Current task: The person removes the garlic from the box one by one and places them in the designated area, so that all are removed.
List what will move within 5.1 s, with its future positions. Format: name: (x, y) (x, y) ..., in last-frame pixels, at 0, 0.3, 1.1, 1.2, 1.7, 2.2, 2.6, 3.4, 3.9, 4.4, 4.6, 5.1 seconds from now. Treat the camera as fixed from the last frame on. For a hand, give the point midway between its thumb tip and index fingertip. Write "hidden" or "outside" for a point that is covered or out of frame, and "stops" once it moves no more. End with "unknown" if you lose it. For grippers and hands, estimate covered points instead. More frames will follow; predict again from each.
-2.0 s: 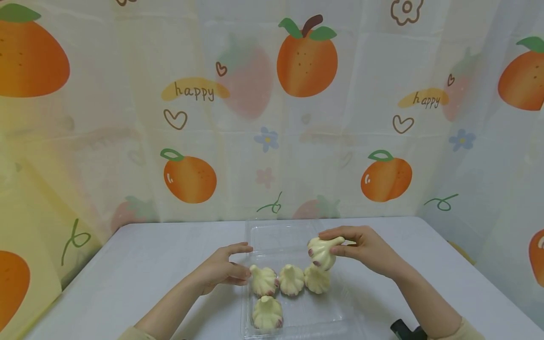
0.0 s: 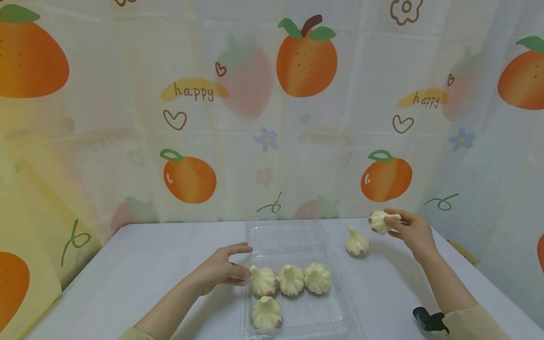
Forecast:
white garlic bulb: (380, 222) (383, 229) (382, 240) stops
right hand: (378, 213) (380, 221) (380, 231) (380, 232) (377, 235) (378, 234) (378, 233) (373, 213) (351, 210) (329, 218) (320, 223) (301, 236)

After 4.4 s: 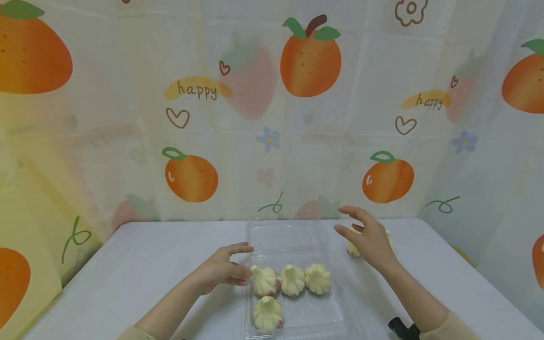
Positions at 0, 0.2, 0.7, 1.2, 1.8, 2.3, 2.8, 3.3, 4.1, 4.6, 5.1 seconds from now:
right hand: (331, 219) (322, 223) (303, 236) (283, 252) (263, 279) (257, 292) (257, 304) (258, 313) (260, 313) (261, 312) (265, 307)

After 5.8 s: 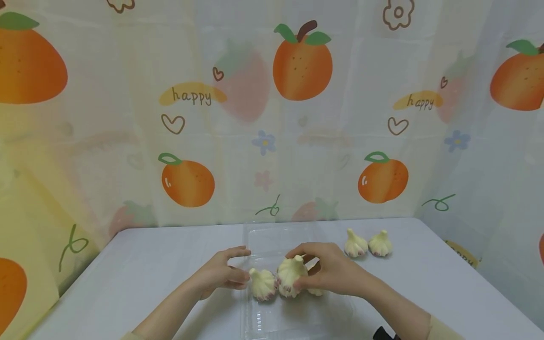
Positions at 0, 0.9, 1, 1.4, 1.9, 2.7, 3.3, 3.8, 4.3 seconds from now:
white garlic bulb: (292, 272) (321, 231) (326, 227) (347, 216) (373, 209) (399, 216) (403, 222) (405, 232) (405, 239)
right hand: (284, 272) (314, 230) (319, 227) (340, 215) (368, 207) (394, 213) (399, 221) (402, 229) (403, 235)

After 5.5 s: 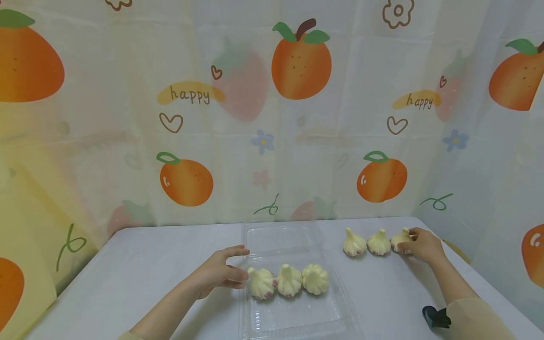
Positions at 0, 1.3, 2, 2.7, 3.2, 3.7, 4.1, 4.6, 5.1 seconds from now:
right hand: (398, 238) (375, 210) (332, 219) (309, 243) (302, 260) (299, 268) (298, 272) (300, 276) (305, 280)

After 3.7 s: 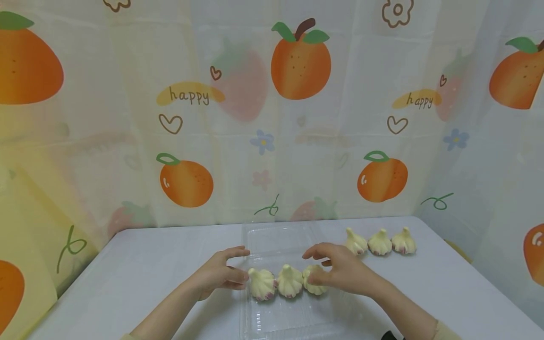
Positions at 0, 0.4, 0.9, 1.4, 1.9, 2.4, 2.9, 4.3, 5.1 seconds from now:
white garlic bulb: (315, 280) (315, 280) (315, 279) (315, 281) (315, 281) (315, 281) (316, 277) (328, 259) (345, 249)
right hand: (300, 269) (299, 273) (301, 277) (305, 280) (305, 281) (305, 282) (306, 279) (319, 260) (335, 248)

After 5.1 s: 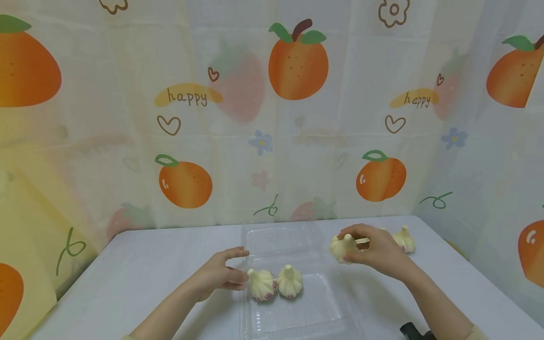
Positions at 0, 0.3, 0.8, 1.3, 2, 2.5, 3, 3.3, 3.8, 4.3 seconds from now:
white garlic bulb: (343, 248) (349, 248) (359, 253) (366, 257) (368, 264) (368, 267) stops
right hand: (334, 248) (340, 249) (350, 253) (356, 258) (358, 264) (358, 267) (358, 270) (358, 271) (358, 269) (357, 266)

